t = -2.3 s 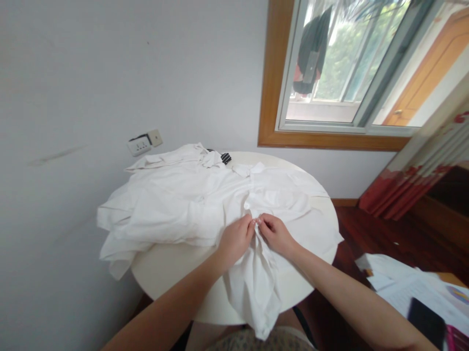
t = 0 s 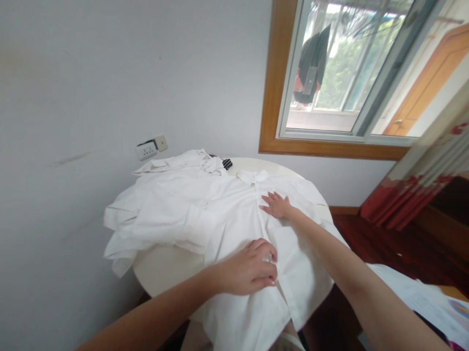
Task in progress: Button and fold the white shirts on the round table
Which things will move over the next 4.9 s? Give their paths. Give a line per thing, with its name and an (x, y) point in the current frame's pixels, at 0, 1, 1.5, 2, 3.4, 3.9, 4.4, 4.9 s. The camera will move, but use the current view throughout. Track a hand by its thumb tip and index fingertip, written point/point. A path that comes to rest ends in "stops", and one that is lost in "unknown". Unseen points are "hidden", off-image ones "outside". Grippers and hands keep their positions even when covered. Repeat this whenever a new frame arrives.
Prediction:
white button-up collared shirt: (264, 249) (260, 249) (261, 249) (257, 249) (256, 239) stops
left hand: (274, 283)/(272, 282) (253, 236)/(254, 217) (249, 214)/(250, 211) (251, 212)/(251, 202) (245, 193)/(247, 188) (245, 193)/(248, 184) (246, 193)/(248, 184) (244, 194)/(248, 189)
right hand: (260, 206)/(263, 196) (269, 218)/(267, 210) (258, 214)/(258, 203) (256, 208)/(257, 201) (249, 194)/(250, 188) stops

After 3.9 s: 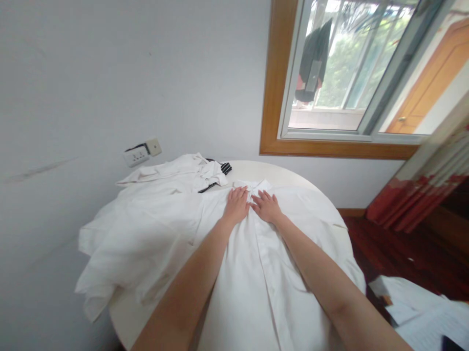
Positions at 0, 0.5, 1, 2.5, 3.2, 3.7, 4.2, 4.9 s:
white button-up collared shirt: (261, 258) (261, 257) (261, 257) (262, 258) (266, 265) (266, 267) (267, 271) (267, 273)
left hand: (247, 203)/(250, 192) (248, 203)/(250, 192) (246, 204)/(250, 197) (226, 199)/(226, 194) (239, 208)/(236, 199) (234, 207)/(233, 200) (251, 232)/(248, 217) (250, 232)/(254, 222)
right hand: (252, 204)/(252, 196) (252, 204)/(250, 197) (252, 204)/(250, 197) (282, 195)/(286, 189) (264, 210)/(268, 200) (293, 211)/(292, 203) (266, 235)/(266, 219) (265, 238)/(262, 223)

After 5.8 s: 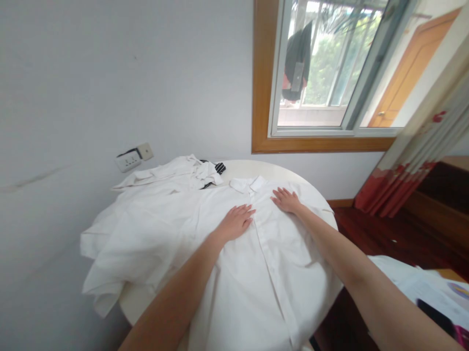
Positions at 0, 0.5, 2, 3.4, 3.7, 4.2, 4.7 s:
white button-up collared shirt: (262, 255) (262, 251) (262, 250) (262, 246) (263, 252) (262, 259) (263, 258)
left hand: (252, 219)/(256, 212) (252, 220)/(256, 212) (250, 219)/(256, 212) (243, 215)/(246, 207) (242, 215)/(244, 210) (200, 245)/(195, 241) (218, 218)/(216, 219)
right hand: (272, 198)/(274, 192) (277, 190)/(279, 185) (255, 202)/(251, 195) (251, 192)/(250, 193) (249, 197)/(247, 195) (251, 204)/(248, 199) (252, 204)/(249, 201)

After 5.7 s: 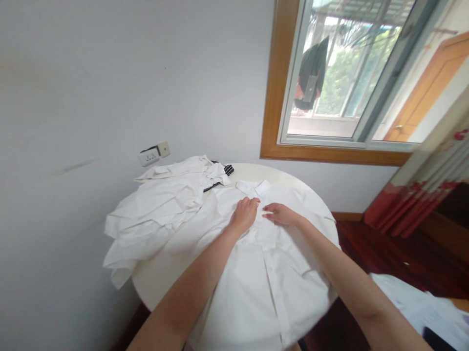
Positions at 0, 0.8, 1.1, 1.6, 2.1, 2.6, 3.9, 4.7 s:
left hand: (257, 206)/(260, 203) (215, 190)/(215, 194) (219, 198)/(224, 195) (212, 200)/(217, 199) (218, 197)/(220, 195) (223, 191)/(222, 187) (213, 209)/(209, 203) (227, 205)/(220, 197)
right hand: (263, 215)/(263, 215) (283, 205)/(288, 213) (301, 210)/(307, 216) (307, 217)/(305, 216) (345, 247)/(337, 243) (284, 220)/(284, 221) (275, 219)/(282, 221) (248, 227)/(247, 214)

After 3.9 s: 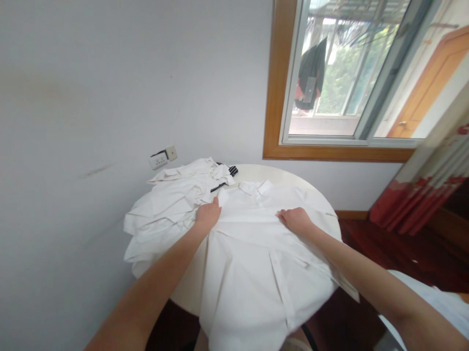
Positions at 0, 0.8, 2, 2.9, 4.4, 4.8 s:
left hand: (220, 207)/(216, 201) (233, 203)/(226, 196) (235, 217)/(234, 208) (230, 259)/(235, 235) (239, 206)/(233, 198) (235, 210)/(228, 202)
right hand: (279, 215)/(286, 217) (253, 223)/(252, 211) (252, 220)/(252, 208) (256, 223)/(254, 210) (281, 195)/(286, 190) (273, 199)/(277, 193)

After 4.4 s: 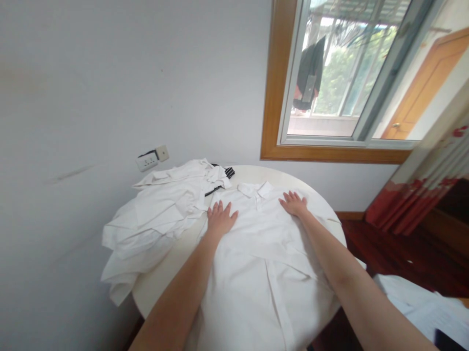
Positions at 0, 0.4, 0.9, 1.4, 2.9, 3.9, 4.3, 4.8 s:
left hand: (237, 212)/(229, 203) (231, 217)/(224, 207) (237, 206)/(230, 199) (239, 201)/(237, 191) (256, 218)/(252, 208) (255, 222)/(252, 211) unknown

